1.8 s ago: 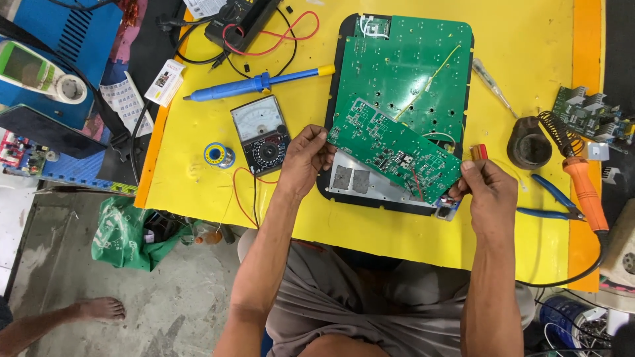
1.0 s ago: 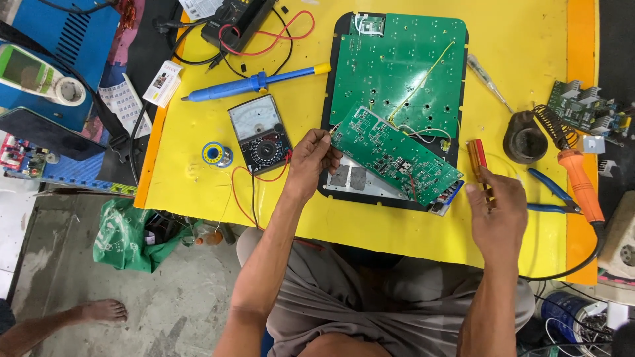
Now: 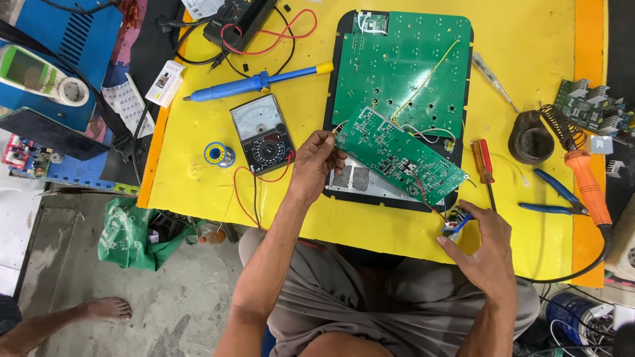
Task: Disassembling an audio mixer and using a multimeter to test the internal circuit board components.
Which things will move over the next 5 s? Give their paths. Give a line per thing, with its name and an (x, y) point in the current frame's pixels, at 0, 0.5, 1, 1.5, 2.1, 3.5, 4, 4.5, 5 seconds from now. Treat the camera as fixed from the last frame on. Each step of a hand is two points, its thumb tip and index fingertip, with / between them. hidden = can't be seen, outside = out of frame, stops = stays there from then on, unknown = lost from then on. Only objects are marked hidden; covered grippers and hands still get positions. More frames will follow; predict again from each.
small blue circuit module: (455, 222) (427, 234) (431, 229) (420, 227) (427, 215) (423, 233) stops
left hand: (331, 139)/(334, 141) (334, 134)/(338, 137) (332, 132)/(335, 133) (333, 137)/(335, 140) (330, 136)/(335, 136) (333, 142)/(336, 146) (335, 147)/(339, 148) (335, 157)/(339, 149) (329, 149)/(334, 141)
right hand: (438, 242)/(457, 207) (414, 253)/(430, 214) (419, 246)/(440, 206) (404, 239)/(461, 192) (401, 224)/(441, 207) (465, 205)/(474, 192) (474, 170)/(472, 171) stops

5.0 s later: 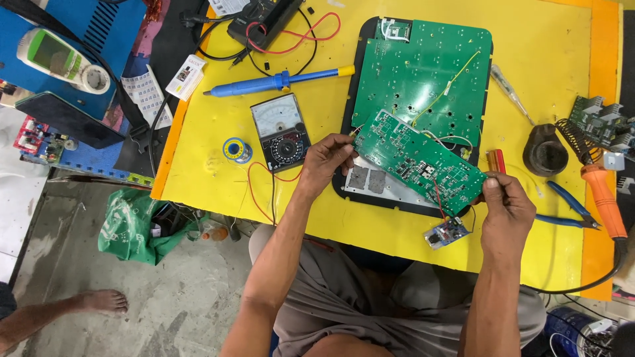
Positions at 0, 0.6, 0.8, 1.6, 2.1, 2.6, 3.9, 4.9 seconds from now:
long narrow green circuit board: (419, 163) (415, 162) (418, 164) (422, 164) (403, 182) (400, 188) (433, 131) (433, 118)
left hand: (349, 149)/(353, 142) (350, 149)/(355, 140) (351, 150)/(357, 141) (352, 145)/(358, 145) (339, 140)/(350, 151) (345, 144)/(351, 152) (358, 140)/(357, 146) (366, 121)/(366, 123)
right hand: (489, 180)/(485, 177) (478, 185)/(474, 188) (485, 183)/(479, 188) (475, 196)/(470, 197) (458, 220)/(452, 213) (455, 227)/(452, 216) (502, 130)/(501, 126) (495, 123)/(489, 121)

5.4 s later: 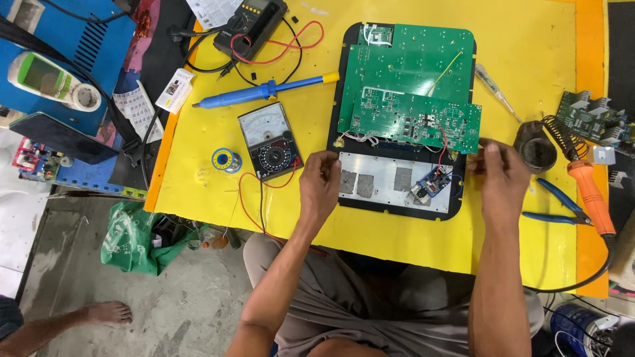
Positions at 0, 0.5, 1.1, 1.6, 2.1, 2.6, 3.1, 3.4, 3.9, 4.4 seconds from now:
long narrow green circuit board: (416, 120) (416, 120) (416, 120) (417, 118) (416, 133) (407, 161) (404, 168) (398, 168) stops
small blue circuit module: (432, 184) (432, 185) (358, 211) stops
left hand: (338, 163)/(336, 157) (337, 174)/(334, 166) (334, 169)/(334, 162) (357, 120)/(355, 114) (347, 135)/(348, 124) (341, 136)/(345, 123) (356, 122)/(362, 109) (360, 121)/(367, 107) (358, 133)/(362, 114) (351, 144)/(355, 134)
right hand: (489, 145)/(480, 143) (417, 201)/(466, 167) (468, 199)/(490, 171) (491, 143)/(485, 133) (478, 162)/(485, 150) (456, 204)/(473, 187) (433, 227)/(452, 201) (422, 228)/(440, 206) (426, 231)/(445, 209) (457, 218)/(451, 208)

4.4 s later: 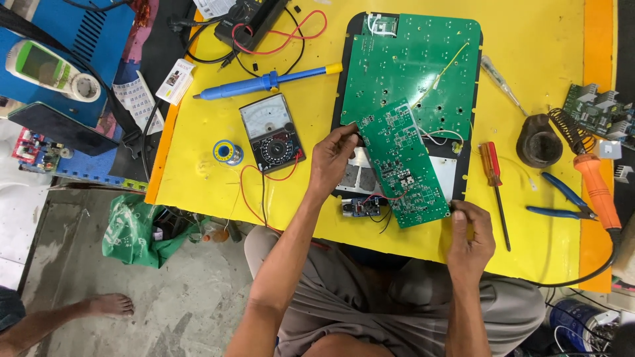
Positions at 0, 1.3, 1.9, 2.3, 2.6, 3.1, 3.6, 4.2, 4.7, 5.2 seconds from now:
small blue circuit module: (360, 206) (375, 204) (374, 211) (363, 208) stops
red multimeter probe with lead: hidden hidden hidden hidden hidden hidden hidden (298, 227) (312, 274) (413, 277)
black multimeter probe with lead: hidden hidden hidden hidden hidden hidden hidden hidden (310, 274) (413, 275)
left hand: (354, 138)/(358, 127) (393, 212)/(382, 195) (388, 209)/(380, 209) (377, 198)/(374, 186) (308, 170)/(296, 157) (280, 184)/(254, 166) (269, 178)/(265, 182) (289, 181)/(303, 172) (272, 172)/(283, 167) (273, 176)/(284, 172)
right hand: (461, 213)/(455, 203) (452, 217)/(447, 213) (450, 216)/(446, 213) (450, 217)/(446, 213) (451, 217)/(447, 214) (451, 218)/(447, 214) (451, 218)/(447, 213) (307, 264)/(315, 232) (310, 284)/(322, 288) (421, 290)/(422, 284)

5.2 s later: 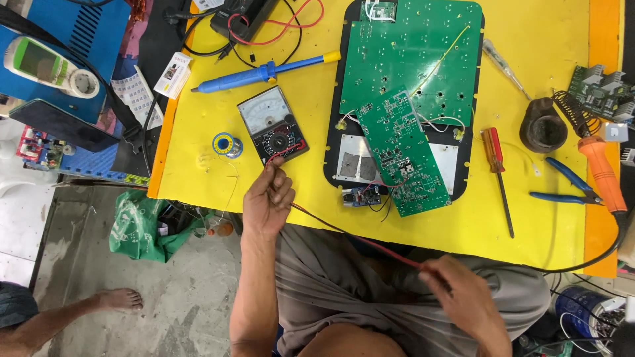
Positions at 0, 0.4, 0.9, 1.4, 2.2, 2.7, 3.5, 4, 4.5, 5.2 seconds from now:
red multimeter probe with lead: (413, 264) (409, 271) (337, 320) (427, 247) (411, 242) (411, 241) (417, 232) stops
black multimeter probe with lead: (413, 262) (431, 270) (388, 243) (345, 217) (374, 234) (374, 234) (375, 227) (373, 227) stops
left hand: (271, 167)/(282, 162) (301, 202)/(291, 189) (390, 293)/(411, 287) (362, 214)/(370, 196) (390, 228)/(389, 212) (390, 229)/(389, 214) (390, 222)/(388, 208) stops
right hand: (422, 277)/(422, 271) (410, 267)/(403, 261) (334, 305)/(336, 305) (412, 250)/(417, 242) (403, 236)/(407, 231) (404, 234)/(407, 230) (411, 226)/(414, 219) stops

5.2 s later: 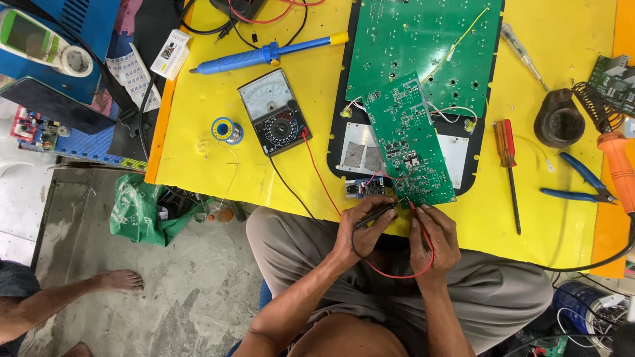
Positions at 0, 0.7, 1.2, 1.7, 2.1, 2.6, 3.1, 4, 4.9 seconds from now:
red multimeter probe with lead: (421, 224) (435, 231) (439, 229) (437, 227) (422, 230) (420, 229) (445, 181) (432, 173) (432, 174)
black multimeter probe with lead: (375, 215) (382, 223) (389, 221) (389, 225) (382, 228) (380, 227) (367, 178) (381, 169) (381, 169)
left hand: (393, 212)/(393, 200) (397, 217)/(397, 204) (405, 215)/(404, 197) (407, 221)/(407, 204) (400, 221)/(403, 205) (397, 219)/(400, 203) (380, 178)/(379, 160) (394, 166)/(396, 149) (394, 167)/(396, 151)
right hand: (416, 218)/(417, 211) (428, 227)/(433, 220) (431, 219)/(437, 215) (430, 219)/(435, 214) (411, 219)/(415, 211) (412, 218)/(414, 210) (434, 176)/(442, 168) (419, 167)/(424, 158) (420, 165)/(424, 158)

